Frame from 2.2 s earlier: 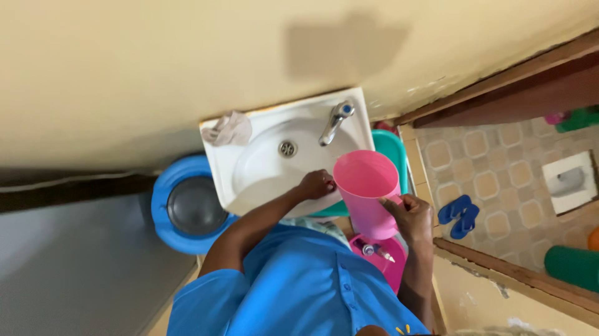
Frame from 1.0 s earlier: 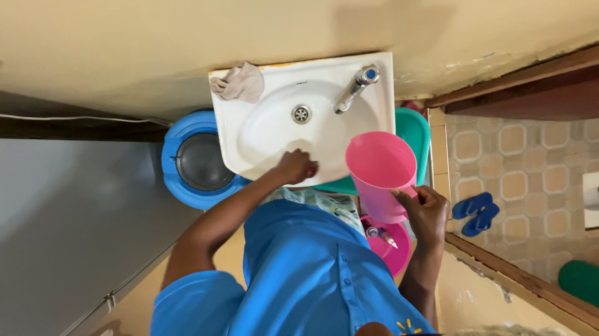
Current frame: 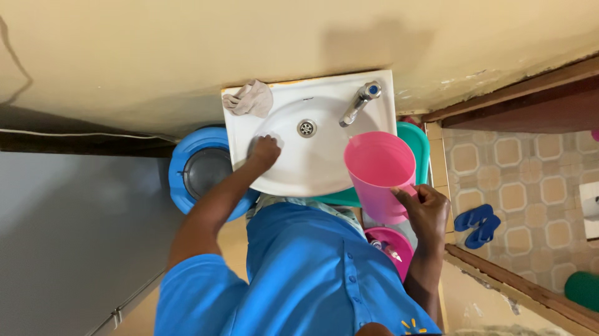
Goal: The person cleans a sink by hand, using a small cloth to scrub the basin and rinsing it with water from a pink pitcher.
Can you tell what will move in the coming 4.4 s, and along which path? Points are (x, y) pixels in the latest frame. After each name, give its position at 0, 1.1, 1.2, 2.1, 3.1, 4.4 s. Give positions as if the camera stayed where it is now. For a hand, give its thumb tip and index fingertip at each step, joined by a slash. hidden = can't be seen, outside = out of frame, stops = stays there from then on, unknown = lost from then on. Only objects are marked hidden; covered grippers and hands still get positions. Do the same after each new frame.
pink plastic pitcher: (382, 175) (414, 201) (419, 201) (423, 212) (435, 213) (445, 211)
small red scrubbing cloth: hidden (348, 170) (353, 169) (378, 180) (371, 150) (404, 145)
left hand: (272, 153)/(271, 154) (346, 175)/(358, 165) (351, 174)/(361, 165) (375, 183)/(380, 183) (375, 153)/(370, 147) (403, 148)/(409, 141)
right hand: (396, 191)/(405, 202) (427, 217)/(429, 227) (433, 220)/(433, 232) (462, 238)/(448, 257) (475, 245)/(462, 265) (485, 241)/(463, 257)

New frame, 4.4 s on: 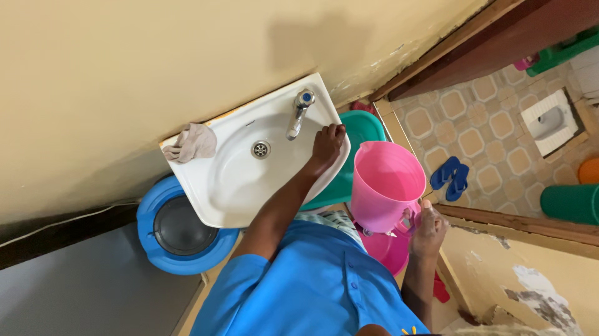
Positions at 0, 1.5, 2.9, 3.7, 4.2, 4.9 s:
pink plastic pitcher: (387, 186) (384, 179) (372, 198) (374, 195) (373, 192) (353, 191)
small red scrubbing cloth: (338, 133) (326, 143) (328, 145) (335, 149) (318, 141) (289, 170)
left hand: (338, 135)/(341, 127) (330, 145)/(329, 139) (331, 136)/(331, 141) (340, 147)/(335, 150) (323, 135)/(320, 139) (292, 172)/(293, 170)
right hand: (428, 201)/(416, 222) (425, 195)/(412, 213) (390, 198)/(391, 215) (395, 197)/(394, 213) (396, 195)/(393, 211) (374, 195)/(375, 206)

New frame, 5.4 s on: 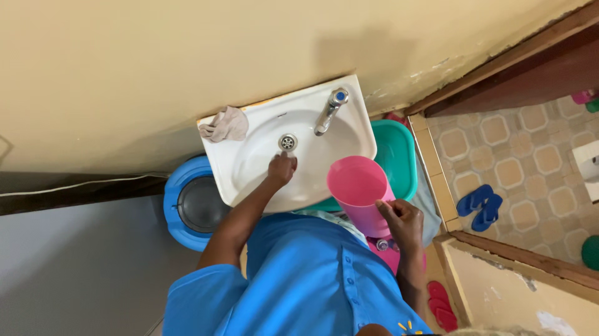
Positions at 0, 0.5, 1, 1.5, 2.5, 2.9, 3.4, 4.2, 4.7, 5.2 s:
pink plastic pitcher: (362, 195) (356, 199) (350, 199) (353, 196) (310, 182) (249, 191) (225, 191) (223, 191) (225, 196) (224, 199)
small red scrubbing cloth: (293, 163) (307, 167) (308, 157) (267, 151) (237, 185) hidden hidden hidden hidden hidden
left hand: (295, 170)/(295, 171) (309, 172)/(311, 172) (313, 160)/(313, 156) (269, 157)/(268, 155) (251, 188)/(251, 183) (217, 177)/(215, 175) (195, 178)/(184, 163) (199, 177)/(193, 168) (207, 199)/(204, 195) (242, 188)/(243, 188)
right hand: (380, 202)/(386, 210) (370, 207)/(380, 214) (365, 206)/(377, 213) (369, 202)/(380, 212) (330, 186)/(341, 192) (262, 187)/(276, 192) (238, 190)/(254, 192) (234, 188)/(250, 190) (236, 192)/(252, 194) (235, 195)/(252, 199)

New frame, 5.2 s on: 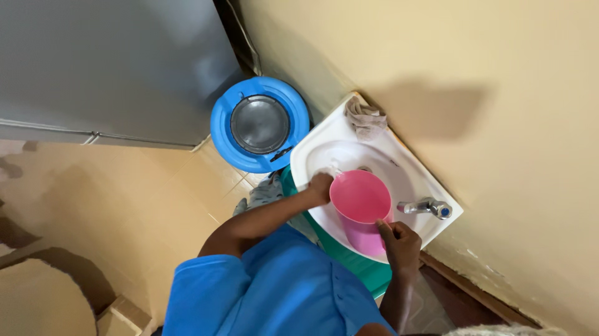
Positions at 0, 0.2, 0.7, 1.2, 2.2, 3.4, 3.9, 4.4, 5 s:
left hand: (328, 189)/(327, 189) (329, 166)/(331, 160) (336, 162)/(337, 156) (327, 167)/(327, 164) (330, 178)/(334, 173) (315, 178)/(318, 171) (320, 182)/(320, 180) (333, 182)/(329, 179) (331, 181)/(334, 177)

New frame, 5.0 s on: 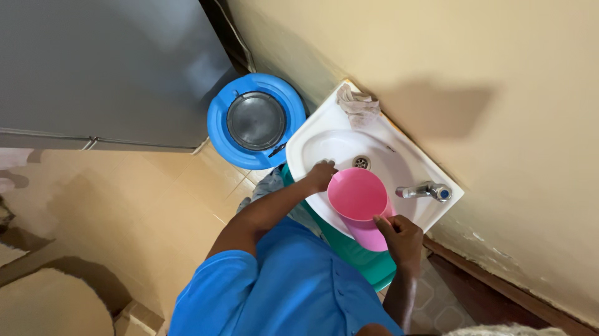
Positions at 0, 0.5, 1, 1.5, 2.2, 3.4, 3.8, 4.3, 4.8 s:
pink plastic pitcher: (361, 207) (365, 210) (386, 216) (402, 221) (409, 227) (476, 275) (471, 280) (443, 283) (436, 271)
small red scrubbing cloth: (332, 169) (349, 167) (370, 163) (391, 142) (400, 162) (436, 201) (434, 197) (381, 211) (366, 198)
left hand: (334, 178)/(337, 175) (333, 179)/(337, 177) (367, 174)/(374, 167) (384, 154)/(393, 140) (395, 175)/(404, 160) (436, 204)/(436, 202) (434, 202)/(439, 197) (379, 213)/(382, 210) (364, 207)/(365, 205)
right hand: (377, 217)/(383, 227) (380, 219)/(385, 230) (404, 229)/(404, 243) (422, 237)/(418, 247) (430, 247)/(425, 259) (498, 292)/(487, 304) (491, 297)/(478, 307) (457, 292)/(452, 309) (446, 279)/(447, 301)

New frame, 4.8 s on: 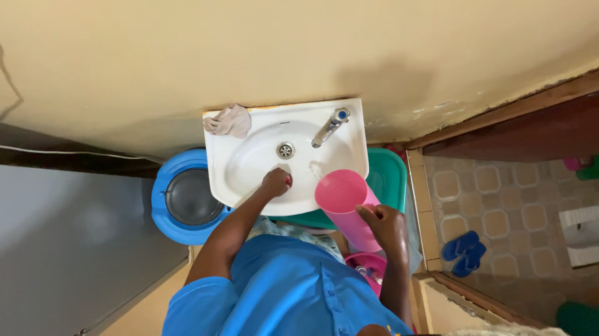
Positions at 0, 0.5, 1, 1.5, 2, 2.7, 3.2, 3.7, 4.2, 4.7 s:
pink plastic pitcher: (349, 207) (340, 209) (338, 209) (331, 209) (340, 210) (348, 208) (345, 207) (347, 208) (365, 198) (370, 200)
small red scrubbing cloth: (288, 180) (290, 175) (290, 179) (282, 172) (259, 154) (320, 173) (277, 173) (279, 192) (301, 182) (292, 175)
left hand: (292, 188)/(293, 186) (292, 178)/(294, 173) (290, 182)/(291, 175) (283, 175)/(283, 170) (260, 156)/(260, 150) (317, 180)/(324, 172) (276, 179)/(280, 172) (277, 196)/(281, 192) (302, 187)/(302, 177) (293, 183)/(292, 167)
right hand: (359, 209)/(374, 224) (352, 210)/(367, 224) (348, 210)/(365, 224) (341, 212)/(359, 223) (352, 212)/(366, 226) (360, 211)/(374, 225) (357, 210)/(370, 225) (360, 212)/(373, 225) (381, 202)/(382, 214) (390, 203)/(388, 217)

